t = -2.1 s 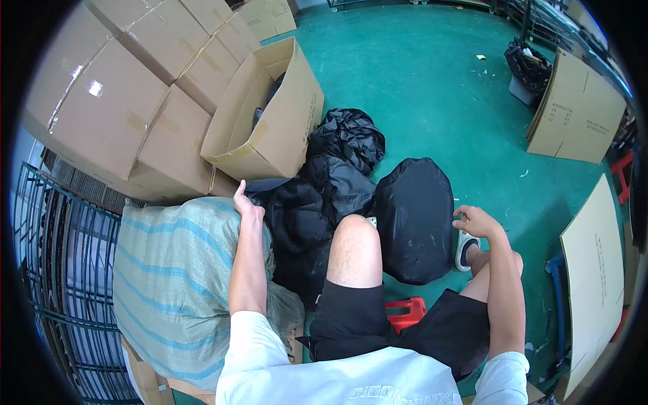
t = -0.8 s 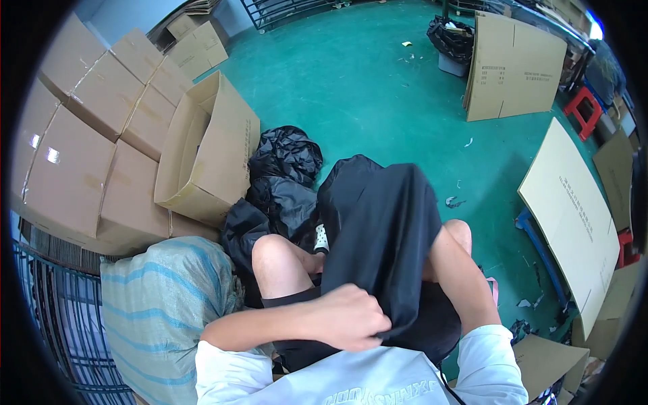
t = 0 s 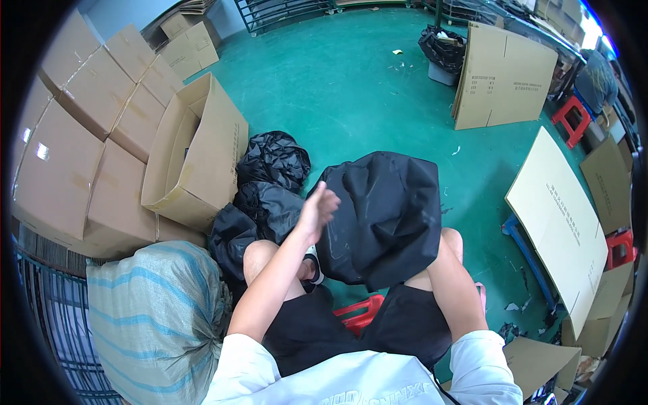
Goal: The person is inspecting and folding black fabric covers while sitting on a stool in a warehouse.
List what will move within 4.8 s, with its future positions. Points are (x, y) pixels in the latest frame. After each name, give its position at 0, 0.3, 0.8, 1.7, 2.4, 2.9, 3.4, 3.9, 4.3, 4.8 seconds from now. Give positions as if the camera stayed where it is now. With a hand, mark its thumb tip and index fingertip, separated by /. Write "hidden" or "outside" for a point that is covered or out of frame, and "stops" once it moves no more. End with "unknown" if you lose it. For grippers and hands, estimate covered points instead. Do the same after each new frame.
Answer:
black fabric cover: (383, 218) (388, 205) (341, 221) (353, 205) (343, 191) (352, 205) (350, 203) (354, 219) stops
left hand: (326, 187)/(338, 199) (356, 206)/(369, 200) (291, 178)/(302, 184) (288, 198)/(306, 195) (290, 168)/(294, 169) (309, 183)/(319, 188) (327, 209)/(326, 210) (328, 241)/(328, 240) (318, 258)/(323, 261) (336, 274)/(340, 272)
right hand: (410, 154)/(368, 167) (419, 162)/(372, 169) (377, 211)/(365, 191) (398, 187)/(388, 186) (383, 160)/(382, 159) (382, 187)/(387, 189) (380, 209)/(381, 210) (399, 236)/(405, 240) (394, 241)/(395, 245) (394, 252)/(393, 254)

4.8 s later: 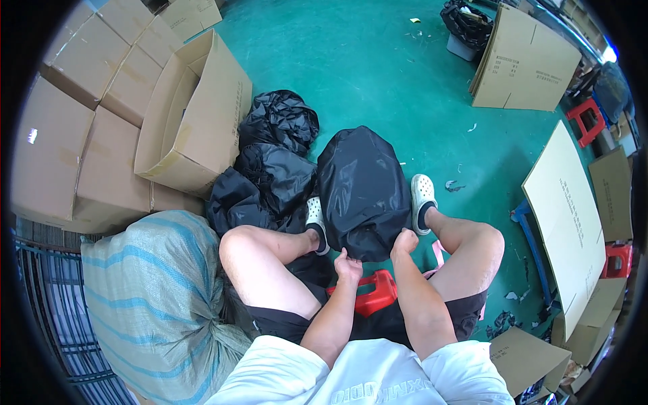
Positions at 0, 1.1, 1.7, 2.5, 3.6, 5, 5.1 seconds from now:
black fabric cover: (363, 192) (361, 194) (362, 190) (362, 183) (370, 174) (361, 185) (361, 185)
left hand: (342, 247)/(346, 244) (323, 245)/(336, 246) (316, 195)/(319, 202) (311, 179)/(305, 183) (379, 199)/(360, 179) (233, 211)/(227, 209) (234, 210)/(231, 209)
right hand: (405, 228)/(403, 229) (410, 234)/(403, 238) (412, 225)/(412, 232) (399, 178)/(403, 174) (399, 201)/(402, 188) (390, 195)/(391, 181) unknown

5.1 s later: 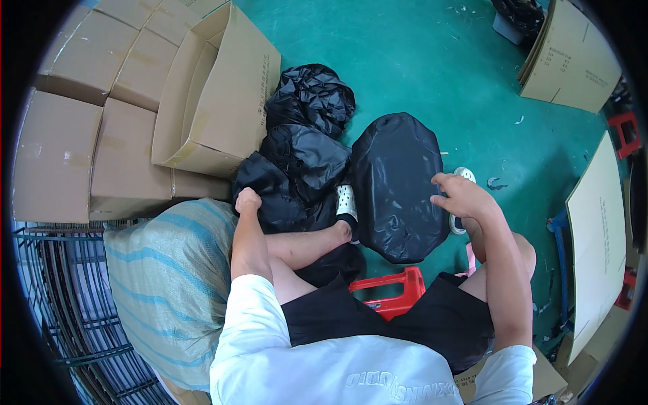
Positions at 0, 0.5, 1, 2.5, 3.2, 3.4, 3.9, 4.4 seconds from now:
black fabric cover: (266, 190) (258, 191) (415, 218) (420, 132) (431, 142) (416, 116) (410, 139) (414, 141)
left hand: (254, 197)/(251, 195) (220, 165)/(232, 159) (428, 319)/(424, 295) (289, 94)/(356, 70) (367, 107)/(385, 124) (349, 111)/(358, 91) (342, 90)/(374, 99) (361, 107)/(376, 104)

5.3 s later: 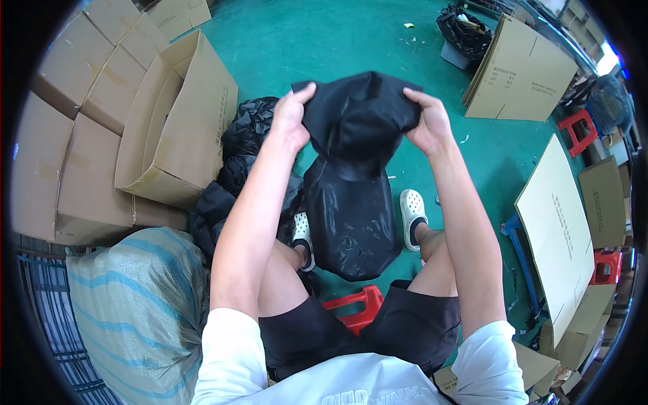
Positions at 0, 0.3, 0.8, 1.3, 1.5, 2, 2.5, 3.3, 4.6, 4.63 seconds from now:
black fabric cover: (356, 119) (351, 130) (347, 207) (360, 210) (352, 209) (349, 210) (349, 212) (358, 208) (358, 228) (358, 228)
black fabric cover: hidden hidden hidden hidden hidden hidden (230, 223) (230, 223) (223, 217) (216, 218)
left hand: (314, 85)/(319, 85) (293, 97)/(298, 92) (314, 233)/(311, 236) (330, 246)/(337, 245) (325, 261)/(334, 262) (324, 267)/(334, 271) (325, 263)/(332, 266) (350, 187)/(344, 169) (230, 232)/(219, 227) (228, 234)/(216, 230)
right hand: (406, 88)/(390, 85) (401, 100)/(394, 91) (394, 227)/(394, 232) (403, 243)/(401, 248) (394, 250)/(391, 255) (391, 256)/(388, 259) (393, 256)/(389, 257) (396, 189)/(400, 189) (398, 200)/(398, 186) (396, 199)/(396, 185)

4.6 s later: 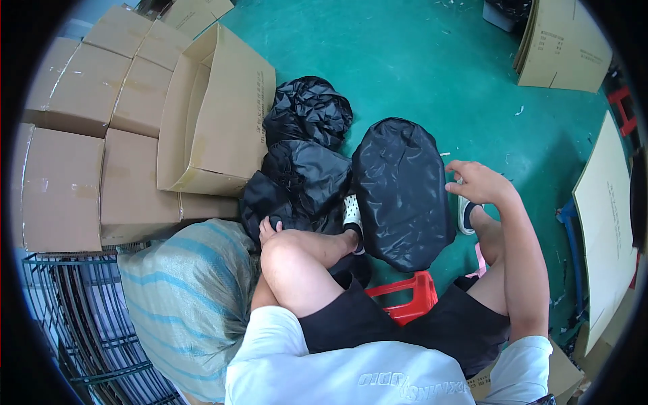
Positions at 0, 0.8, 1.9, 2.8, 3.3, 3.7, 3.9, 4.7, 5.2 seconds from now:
black fabric cover: (269, 206) (269, 201) (419, 174) (446, 124) (389, 78) (440, 120) (437, 117) (461, 145) (458, 136)
left hand: (283, 219)/(272, 215) (239, 200)/(247, 206) (453, 252)/(443, 240) (407, 129)/(423, 135) (364, 109)/(352, 95) (413, 132)/(417, 117) (412, 127)/(414, 114) (422, 146)/(438, 124) (399, 122)/(423, 119)
right hand: (453, 189)/(453, 171) (441, 183)/(441, 166) (421, 149)/(418, 141) (409, 148)/(425, 156) (441, 116)/(446, 117) (440, 133)/(441, 115) (465, 111)/(447, 105) (490, 107)/(469, 102) (501, 102)/(483, 92)

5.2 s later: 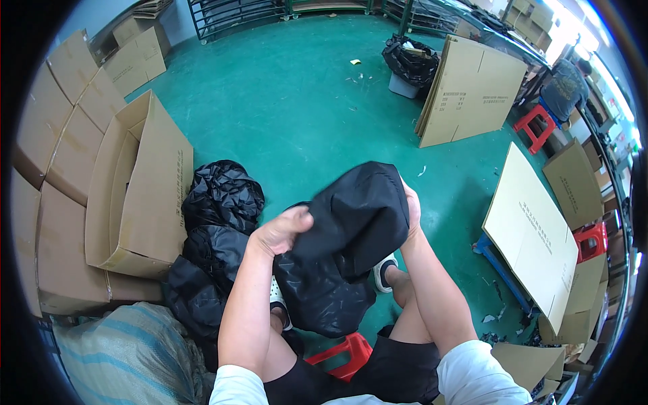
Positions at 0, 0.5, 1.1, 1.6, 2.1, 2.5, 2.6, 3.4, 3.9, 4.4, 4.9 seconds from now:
black fabric cover: (356, 218) (343, 207) (339, 203) (324, 211) (335, 193) (333, 208) (333, 210) (316, 224) (320, 241) (304, 239) (306, 244)
left hand: (303, 210)/(325, 204) (307, 219)/(308, 160) (275, 211)/(276, 153) (267, 198)/(262, 164) (267, 183)/(285, 170) (289, 200)/(299, 199) (287, 202)/(296, 202) (276, 219)/(268, 205) (279, 228)/(281, 196) (272, 252)/(268, 241) (301, 262)/(287, 270)
right hand: (395, 174)/(377, 169) (419, 178)/(369, 170) (448, 192)/(389, 162) (391, 207)/(363, 192) (408, 167)/(385, 159) (391, 178)/(374, 167) (392, 181)/(374, 166) (352, 206)/(349, 197) (349, 205)/(346, 195) (332, 247)/(350, 238) (346, 257)/(353, 256)

